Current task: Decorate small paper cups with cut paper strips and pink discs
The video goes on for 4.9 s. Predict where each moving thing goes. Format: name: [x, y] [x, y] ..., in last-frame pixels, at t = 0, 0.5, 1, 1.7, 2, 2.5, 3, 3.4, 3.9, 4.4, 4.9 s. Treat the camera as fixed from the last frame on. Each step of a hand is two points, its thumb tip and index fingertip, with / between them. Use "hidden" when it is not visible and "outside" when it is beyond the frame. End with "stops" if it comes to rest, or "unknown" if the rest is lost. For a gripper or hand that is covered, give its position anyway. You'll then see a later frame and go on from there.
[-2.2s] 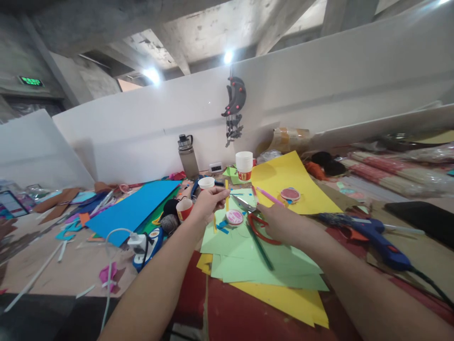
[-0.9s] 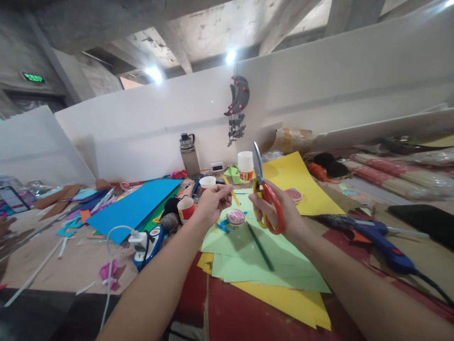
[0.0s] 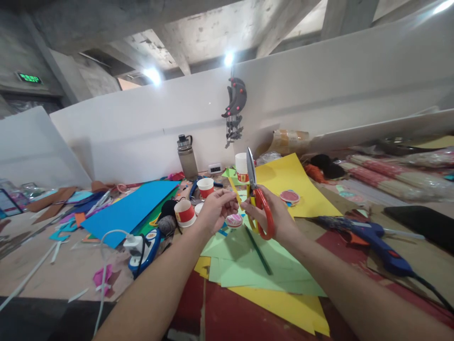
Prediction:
red and yellow scissors: [257, 197] [256, 211] [250, 215] [249, 216] [248, 216] [249, 215] [249, 216] stops
thin yellow paper strip: [236, 193] [217, 181] [210, 180] stops
left hand: [238, 192]/[235, 197] [217, 181]/[217, 183] [210, 178]/[211, 181] stops
right hand: [238, 203]/[246, 196] [242, 206]/[239, 198] [234, 214]/[238, 220] [233, 218]/[241, 224] [232, 218]/[241, 224] [232, 219]/[244, 224] [231, 214]/[240, 222] [229, 214]/[242, 223] [229, 215]/[240, 224] stops

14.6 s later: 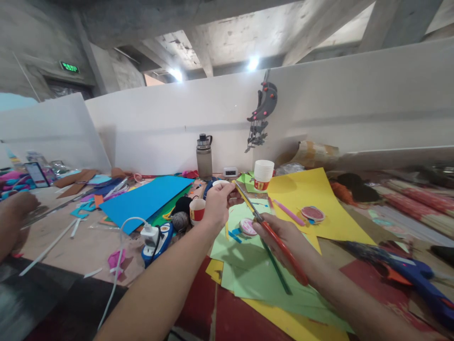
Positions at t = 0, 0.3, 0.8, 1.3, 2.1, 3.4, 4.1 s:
left hand: [238, 182]/[235, 186] [238, 184]/[236, 188] [240, 184]/[236, 188] [239, 185]/[237, 188] [243, 189]/[240, 192] stops

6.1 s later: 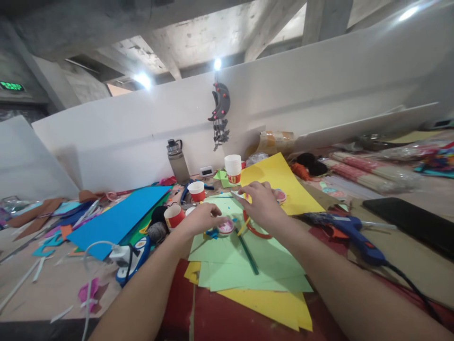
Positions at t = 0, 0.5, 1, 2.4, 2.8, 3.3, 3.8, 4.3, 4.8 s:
thin yellow paper strip: [232, 196] [232, 196] [233, 197] [231, 196] [232, 194] [234, 194] [229, 196] [229, 196] [228, 207]
small paper cup with pink disc: [225, 227] [225, 228] [216, 198] [222, 196] [220, 194] [222, 196] [218, 193] [210, 191] [208, 192]
left hand: [228, 220]/[223, 219] [225, 228]/[222, 220] [216, 192]/[218, 197] [227, 200]/[228, 198] [227, 200]/[227, 194] [230, 202]/[224, 193] [221, 195]/[216, 188] [206, 194]/[212, 186] [201, 192]/[209, 185]
right hand: [240, 197]/[239, 196] [248, 226]/[243, 226] [234, 198]/[241, 200] [226, 199]/[233, 203] [226, 197]/[231, 201] [227, 199]/[229, 200] [229, 199]/[225, 193] [232, 198]/[236, 210] [230, 207]/[229, 211]

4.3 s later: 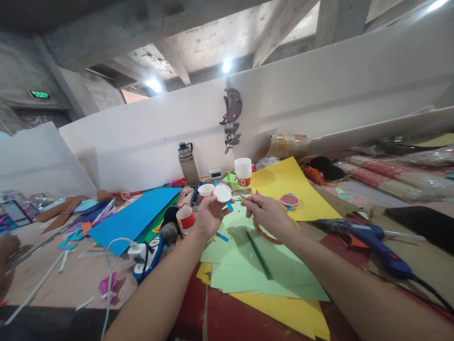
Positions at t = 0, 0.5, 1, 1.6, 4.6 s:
thin yellow paper strip: [241, 199] [239, 209] [238, 209] [242, 208] hidden
small paper cup with pink disc: [222, 193] [219, 194] [213, 194] [223, 203] [217, 196]
left hand: [218, 196]/[224, 188] [213, 194]/[220, 187] [207, 189]/[218, 186] [228, 200]/[230, 199] [222, 196]/[223, 193]
right hand: [244, 200]/[248, 213] [242, 209]/[240, 213] stops

